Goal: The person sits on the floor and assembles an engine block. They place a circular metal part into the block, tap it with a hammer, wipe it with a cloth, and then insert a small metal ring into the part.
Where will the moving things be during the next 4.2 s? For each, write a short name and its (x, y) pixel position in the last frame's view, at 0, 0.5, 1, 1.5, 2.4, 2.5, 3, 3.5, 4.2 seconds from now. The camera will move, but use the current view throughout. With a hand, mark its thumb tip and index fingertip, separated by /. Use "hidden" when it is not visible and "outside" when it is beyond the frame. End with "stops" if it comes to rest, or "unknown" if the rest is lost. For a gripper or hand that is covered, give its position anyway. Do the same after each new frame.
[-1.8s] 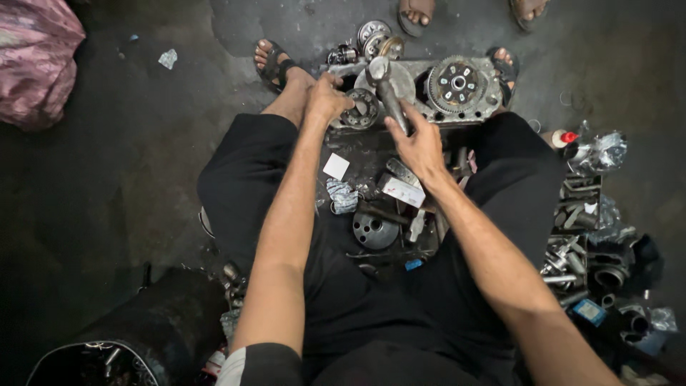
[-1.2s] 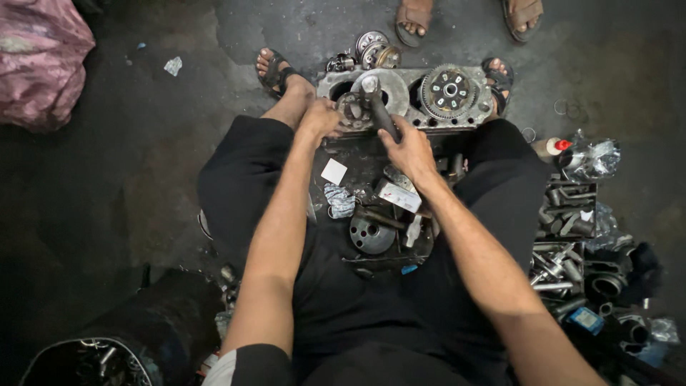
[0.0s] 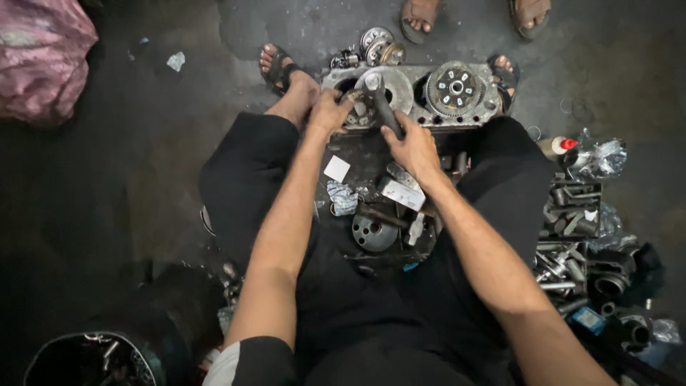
metal hammer: (383, 105) (392, 98) (383, 102) (380, 108) (381, 101) (382, 102) (395, 103) (378, 110) (396, 125)
left hand: (354, 99)/(341, 92) (353, 103)/(354, 87) (356, 102)/(354, 84) (359, 111)/(351, 102) (355, 109)/(344, 79) (356, 108)/(345, 78) (351, 99)/(349, 88) (356, 99)/(340, 74) (350, 79)/(341, 71)
right hand: (382, 128)/(393, 109) (391, 123)/(404, 100) (385, 128)/(396, 105) (380, 130)/(393, 111) (382, 126)/(394, 106) (381, 129)/(392, 110) (393, 127)/(405, 115) (380, 130)/(390, 112) (391, 138)/(399, 129)

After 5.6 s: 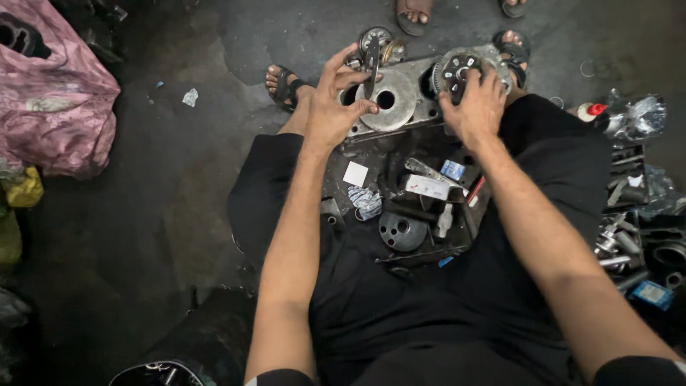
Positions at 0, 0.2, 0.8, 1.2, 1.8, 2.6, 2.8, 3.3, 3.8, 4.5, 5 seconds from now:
ring-shaped metal clutch plate: (372, 69) (364, 64) (371, 88) (384, 96) (385, 96) (384, 95) (382, 95) (383, 95) (383, 95) (382, 96) (362, 90)
round toothed clutch gear assembly: (461, 75) (460, 74) (374, 92) (387, 98) stops
left hand: (380, 110)/(354, 50) (372, 103)/(345, 47) (378, 121)/(384, 80) (384, 127)/(381, 81) (392, 117)/(375, 72) (392, 118)/(373, 74) (388, 119)/(371, 75) (389, 120)/(371, 75) (388, 119)/(371, 75) (392, 117)/(367, 72) (371, 117)/(342, 75)
right hand: (439, 100)/(468, 73) (434, 103)/(460, 74) (400, 126)/(396, 83) (438, 104)/(462, 61) (427, 116)/(443, 77) (417, 149)/(419, 122) (416, 151)/(418, 127) (413, 156)/(415, 131) (415, 157)/(417, 133) (411, 160)/(415, 135) (414, 127)/(416, 100)

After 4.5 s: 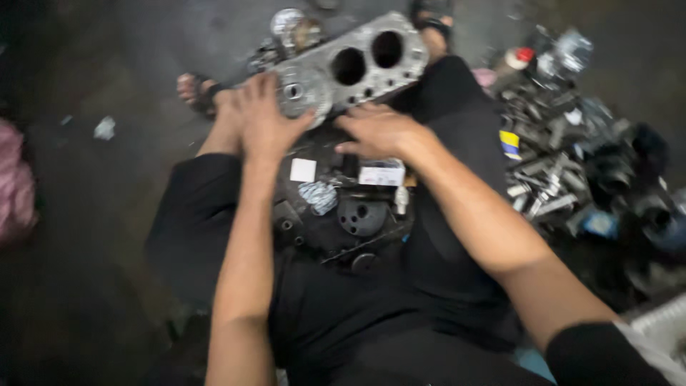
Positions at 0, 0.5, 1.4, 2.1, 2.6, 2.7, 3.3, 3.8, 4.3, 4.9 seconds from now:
ring-shaped metal clutch plate: (295, 92) (277, 87) (199, 127) (184, 138) (292, 62) (320, 80) (391, 8) (349, 59) (365, 64) (374, 65)
pink cloth rag: (485, 78) (485, 78) (450, 92) (629, 128) outside (383, 46) (384, 41) (355, 52) (374, 53) (381, 59)
left hand: (312, 112)/(272, 70) (295, 113)/(250, 76) (164, 129)/(185, 93) (110, 160)/(156, 67) (281, 138)/outside (341, 125)/(312, 10) (307, 125)/(302, 109) (339, 58)/(320, 25) (347, 46)/(345, 35) (364, 92)/(348, 47)
right hand: (342, 153)/(343, 124) (324, 126)/(320, 96) (445, 130)/(438, 112) (671, 139)/(642, 114) outside (371, 53)/(338, 8) (393, 15)/outside (343, 49)/(342, 17) (366, 34)/(371, 7) (367, 39)/(369, 18)

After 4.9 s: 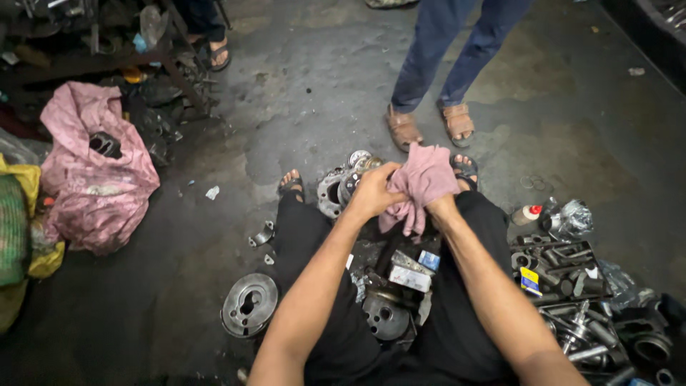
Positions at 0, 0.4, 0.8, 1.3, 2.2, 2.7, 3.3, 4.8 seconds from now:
ring-shaped metal clutch plate: (416, 182) (407, 182) (401, 188) (417, 180) hidden hidden hidden hidden
pink cloth rag: (421, 184) (412, 185) (408, 193) (423, 187) (403, 190) (424, 184) (410, 176) (396, 183)
left hand: (406, 196)/(400, 167) (394, 164)/(394, 160) (400, 170)/(377, 172) (406, 195)/(409, 161) (390, 160)/(378, 163) (403, 191)/(402, 165) (388, 165)/(381, 160) (383, 177)/(378, 162)
right hand: (413, 167)/(417, 157) (417, 170)/(419, 163) (400, 179)/(402, 173) (424, 151)/(424, 156) (387, 178)/(387, 177) (414, 163)/(415, 164) (405, 160)/(410, 152) (398, 160)/(404, 149)

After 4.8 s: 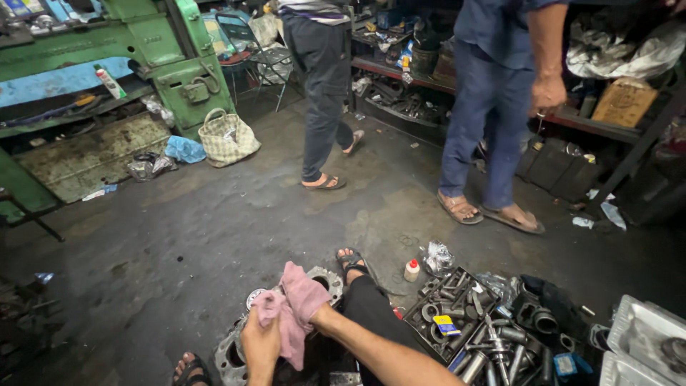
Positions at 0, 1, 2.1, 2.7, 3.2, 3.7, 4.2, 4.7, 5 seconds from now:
pink cloth rag: (292, 308) (289, 305) (291, 311) (318, 290) (311, 293) (298, 307) (289, 314) (293, 301) (297, 301)
left hand: (276, 309)/(266, 297) (272, 299)/(258, 281) (270, 298)/(262, 291) (306, 300)/(293, 268) (296, 311)/(283, 274) (286, 307)/(268, 286) (267, 302)/(259, 292) (265, 303)/(257, 280) (279, 312)/(262, 279)
right hand: (283, 285)/(284, 273) (280, 291)/(276, 283) (282, 294)/(281, 282) (308, 259)/(308, 272) (305, 282)/(306, 276) (276, 300)/(277, 289) (267, 286)/(270, 292) (294, 267)/(278, 257) (294, 278)/(279, 265)

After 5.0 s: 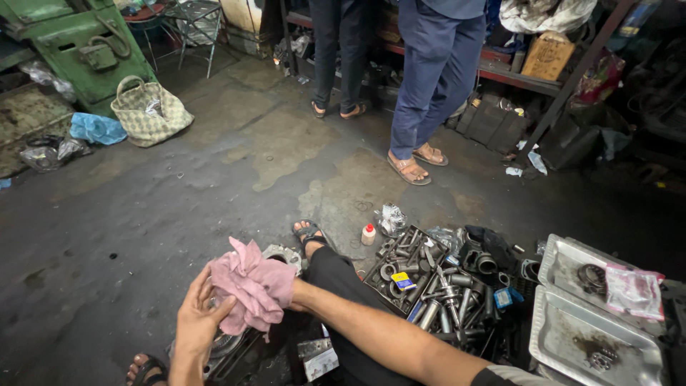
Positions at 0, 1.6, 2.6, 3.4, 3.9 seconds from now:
pink cloth rag: (253, 284) (225, 302) (211, 326) (236, 313) (260, 296)
right hand: (247, 262)/(228, 250) (217, 305)/(204, 294) (207, 325)/(193, 308) (237, 322)/(224, 304) (262, 308)/(244, 291)

